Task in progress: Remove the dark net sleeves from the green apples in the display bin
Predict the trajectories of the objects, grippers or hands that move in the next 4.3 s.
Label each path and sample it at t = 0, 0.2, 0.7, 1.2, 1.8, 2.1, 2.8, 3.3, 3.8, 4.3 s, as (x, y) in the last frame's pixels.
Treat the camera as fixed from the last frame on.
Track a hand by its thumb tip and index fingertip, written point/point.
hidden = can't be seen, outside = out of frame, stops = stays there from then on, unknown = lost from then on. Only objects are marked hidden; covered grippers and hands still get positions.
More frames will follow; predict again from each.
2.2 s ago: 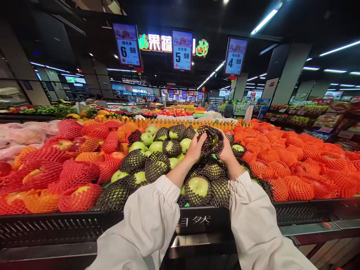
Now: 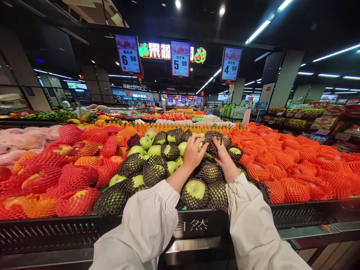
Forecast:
green apple: (212, 142) (212, 142) (211, 143) (211, 144) (208, 146) (210, 141) (211, 154) stops
dark net sleeve: (212, 140) (216, 139) (205, 140) (209, 141) (207, 146) (208, 141) (210, 156) stops
left hand: (208, 144)/(206, 142) (215, 150)/(210, 149) (198, 136)/(192, 146) (210, 146)/(209, 136) (210, 156)/(207, 136) (212, 152)/(203, 129) (203, 144)/(199, 132) (200, 152)/(197, 152) (200, 152)/(196, 152) (201, 153)/(198, 154)

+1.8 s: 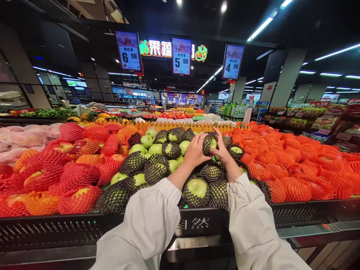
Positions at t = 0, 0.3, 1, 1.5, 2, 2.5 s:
green apple: (209, 145) (212, 140) (212, 153) stops
dark net sleeve: (209, 145) (210, 140) (211, 155) stops
left hand: (211, 155)/(209, 135) (214, 151)/(205, 128) (204, 143)/(201, 131) (201, 151)/(198, 151) (201, 151)/(197, 151) (203, 152)/(199, 153)

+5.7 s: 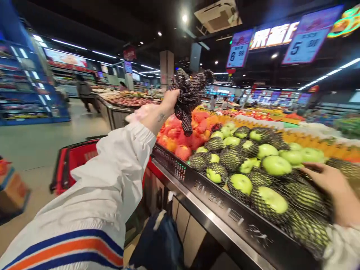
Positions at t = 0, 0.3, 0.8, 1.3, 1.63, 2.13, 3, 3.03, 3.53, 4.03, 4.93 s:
bunch of dark net sleeves: hidden (292, 111) (282, 131) (247, 127) (244, 137) (241, 135) stops
green apple: hidden hidden hidden hidden hidden hidden hidden hidden (307, 145) (284, 144) (295, 152)
dark net sleeve: hidden hidden (337, 157) (342, 142) (316, 158) (333, 158) (326, 155) (326, 155) (321, 153) (315, 155) (314, 152)

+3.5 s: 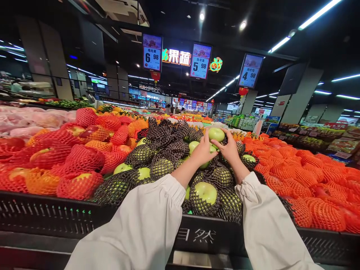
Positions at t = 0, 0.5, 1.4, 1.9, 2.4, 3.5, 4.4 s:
green apple: (216, 135) (204, 137) (211, 142) (213, 140) (209, 136) (217, 140) (214, 142)
dark net sleeve: (223, 140) (221, 141) (221, 140) (217, 140) (210, 134) (214, 137) (211, 146)
left hand: (216, 152)/(209, 130) (207, 146)/(201, 128) (214, 152)/(216, 130) (215, 151)/(211, 130) (211, 144)/(205, 126) (212, 138)/(214, 128) (205, 133)/(211, 138)
right hand: (212, 140)/(219, 129) (222, 140)/(222, 128) (214, 140)/(223, 131) (221, 138)/(221, 126) (212, 139)/(209, 135) (210, 144)/(219, 135) (204, 152)/(209, 134)

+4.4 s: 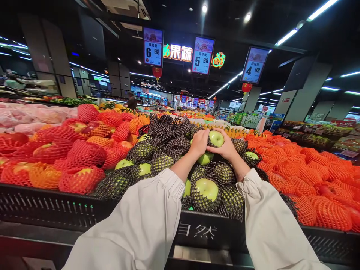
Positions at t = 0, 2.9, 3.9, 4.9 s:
green apple: hidden hidden (226, 136) (220, 142)
dark net sleeve: hidden hidden (211, 137) (221, 135)
left hand: (206, 129)/(212, 134) (212, 135)/(212, 122) (212, 141)/(208, 142) (209, 136)/(211, 131)
right hand: (206, 149)/(211, 130) (213, 138)/(217, 136) (229, 127)/(227, 130) (221, 135)/(221, 134)

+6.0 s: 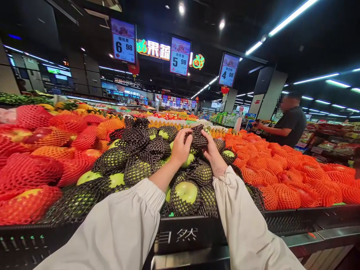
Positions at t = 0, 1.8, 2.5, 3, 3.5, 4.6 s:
green apple: (200, 140) (196, 137) (189, 134) (193, 135) (196, 137) hidden
dark net sleeve: (197, 138) (199, 136) (190, 133) (192, 135) (194, 136) hidden
left hand: (190, 135)/(193, 132) (203, 146)/(193, 136) (194, 141)/(181, 130) (194, 139)/(184, 133) (184, 136)/(183, 138) (198, 155)/(192, 153)
right hand: (202, 131)/(203, 130) (201, 136)/(201, 134) (198, 139)/(203, 127) (192, 148)/(195, 132) (200, 133)/(199, 134) unknown

